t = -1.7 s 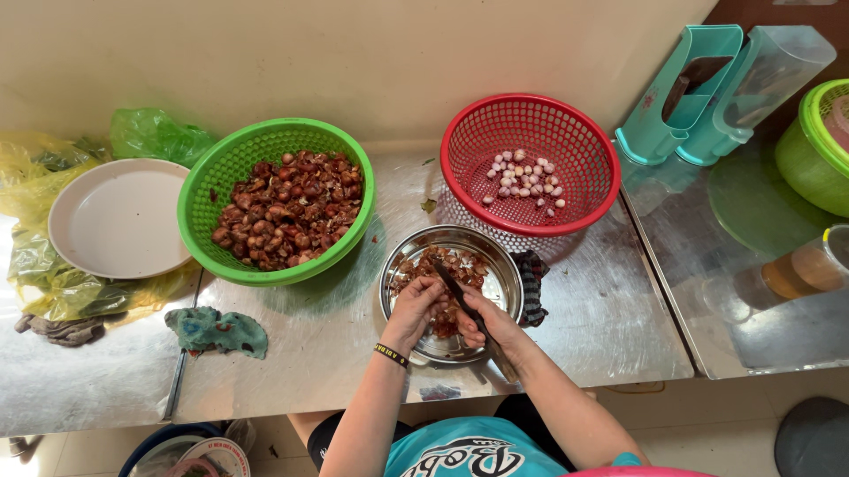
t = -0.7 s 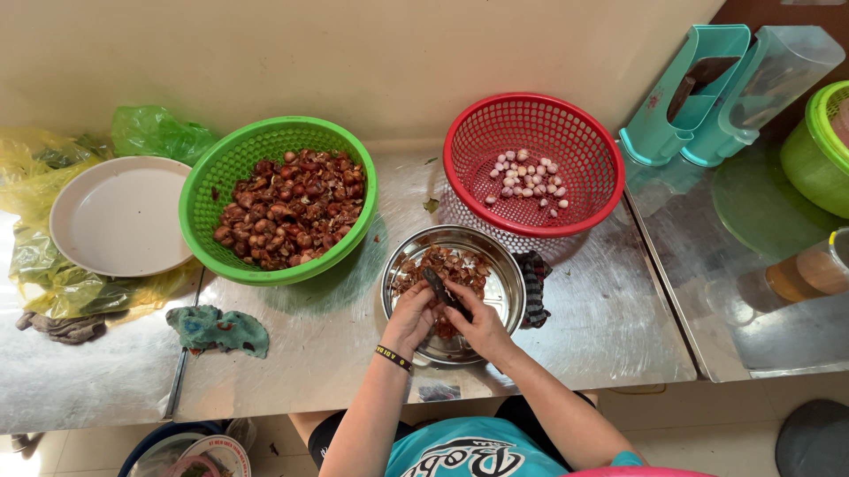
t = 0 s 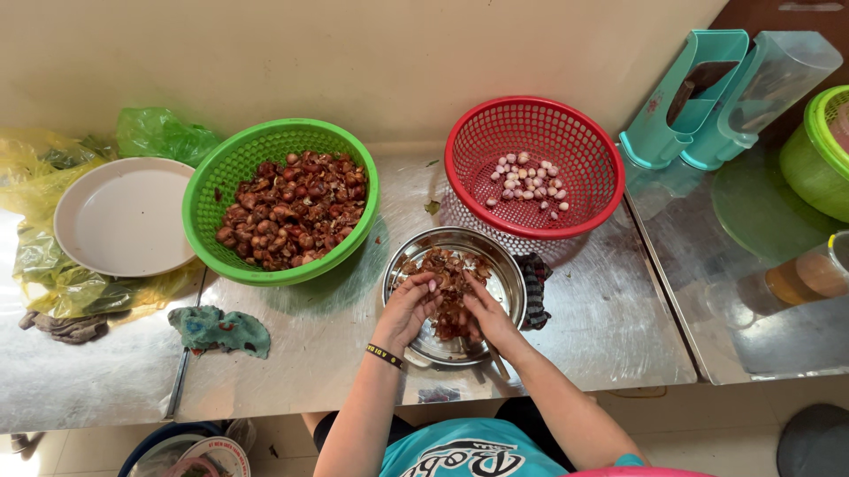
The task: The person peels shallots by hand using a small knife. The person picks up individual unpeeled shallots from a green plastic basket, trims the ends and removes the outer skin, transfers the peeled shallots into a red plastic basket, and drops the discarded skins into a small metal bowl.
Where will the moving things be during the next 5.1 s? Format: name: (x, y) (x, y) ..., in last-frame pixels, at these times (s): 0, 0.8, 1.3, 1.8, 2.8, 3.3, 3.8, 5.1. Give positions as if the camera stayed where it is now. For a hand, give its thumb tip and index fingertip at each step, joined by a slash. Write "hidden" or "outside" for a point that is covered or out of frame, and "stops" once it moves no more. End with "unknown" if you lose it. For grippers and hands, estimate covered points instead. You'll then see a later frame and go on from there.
small dark-bladed knife: (487, 333) (497, 259) (439, 297) (520, 238) (483, 299) (487, 312) (457, 310) (480, 324)
small shallot: (432, 285) (416, 259) hidden hidden hidden hidden hidden hidden
small shallot: hidden hidden hidden (304, 234) (452, 295) (444, 288) stops
left hand: (426, 283)/(430, 276) (425, 257)/(425, 256) (312, 216)/(313, 214) (313, 238)/(310, 230) (450, 292)/(461, 289) (439, 287)/(442, 279) (440, 285)/(436, 284) (436, 283)/(443, 282)
right hand: (468, 299)/(467, 277) (473, 258)/(470, 220) (445, 301)/(433, 277) (501, 232)/(499, 201) (461, 290)/(458, 281) (477, 291)/(470, 285) (449, 306)/(451, 281) (468, 301)/(456, 277)

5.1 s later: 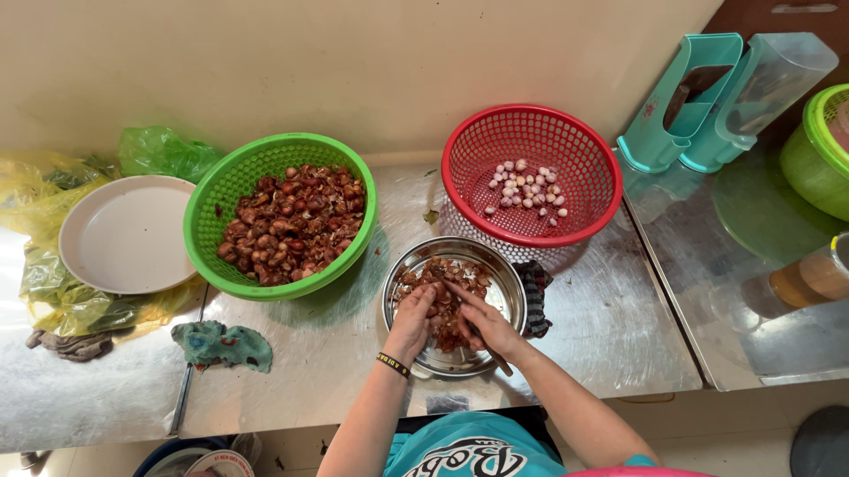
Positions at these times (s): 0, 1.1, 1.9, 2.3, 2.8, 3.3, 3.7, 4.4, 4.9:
small dark-bladed knife: (476, 330) (471, 321) (481, 314) (475, 336) (529, 262) (451, 319) (455, 308) (483, 312) (472, 319)
small shallot: hidden hidden hidden hidden (431, 311) (430, 297) (435, 298) (436, 287) (437, 289)
right hand: (464, 308)/(452, 284) (469, 305)/(451, 289) (477, 294)/(465, 277) (457, 311)/(452, 286) (508, 237)/(524, 207) (444, 319)/(448, 283) (449, 312)/(447, 290) (476, 292)/(472, 271) (465, 303)/(449, 286)

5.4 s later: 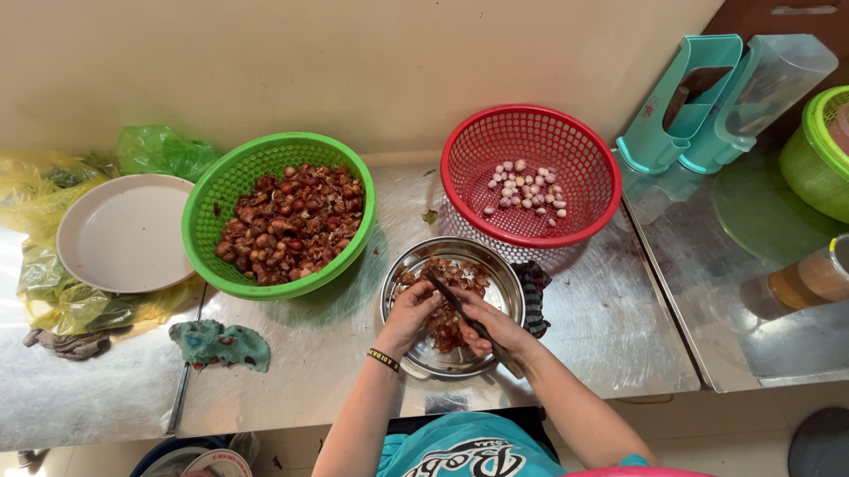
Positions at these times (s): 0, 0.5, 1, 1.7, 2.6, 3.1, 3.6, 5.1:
small dark-bladed knife: (472, 322) (472, 322) (459, 318) (475, 312) (530, 202) (463, 296) (471, 304) (471, 319)
small shallot: (436, 293) (439, 292) (434, 291) (421, 287) (536, 172) hidden hidden hidden
small shallot: hidden hidden hidden hidden (278, 230) (383, 257) (446, 305) (442, 297)
left hand: (437, 296)/(441, 288) (435, 292)/(440, 285) (434, 291)/(436, 282) (408, 284)/(425, 285) (290, 241)/(293, 233) (391, 264)/(390, 257) (438, 299)/(446, 298) (442, 293)/(444, 286)
right hand: (466, 306)/(449, 291) (463, 304)/(446, 291) (448, 312)/(450, 284) (475, 297)/(464, 280) (516, 213)/(547, 166) (448, 302)/(448, 270) (461, 296)/(454, 274) (470, 301)/(452, 296)

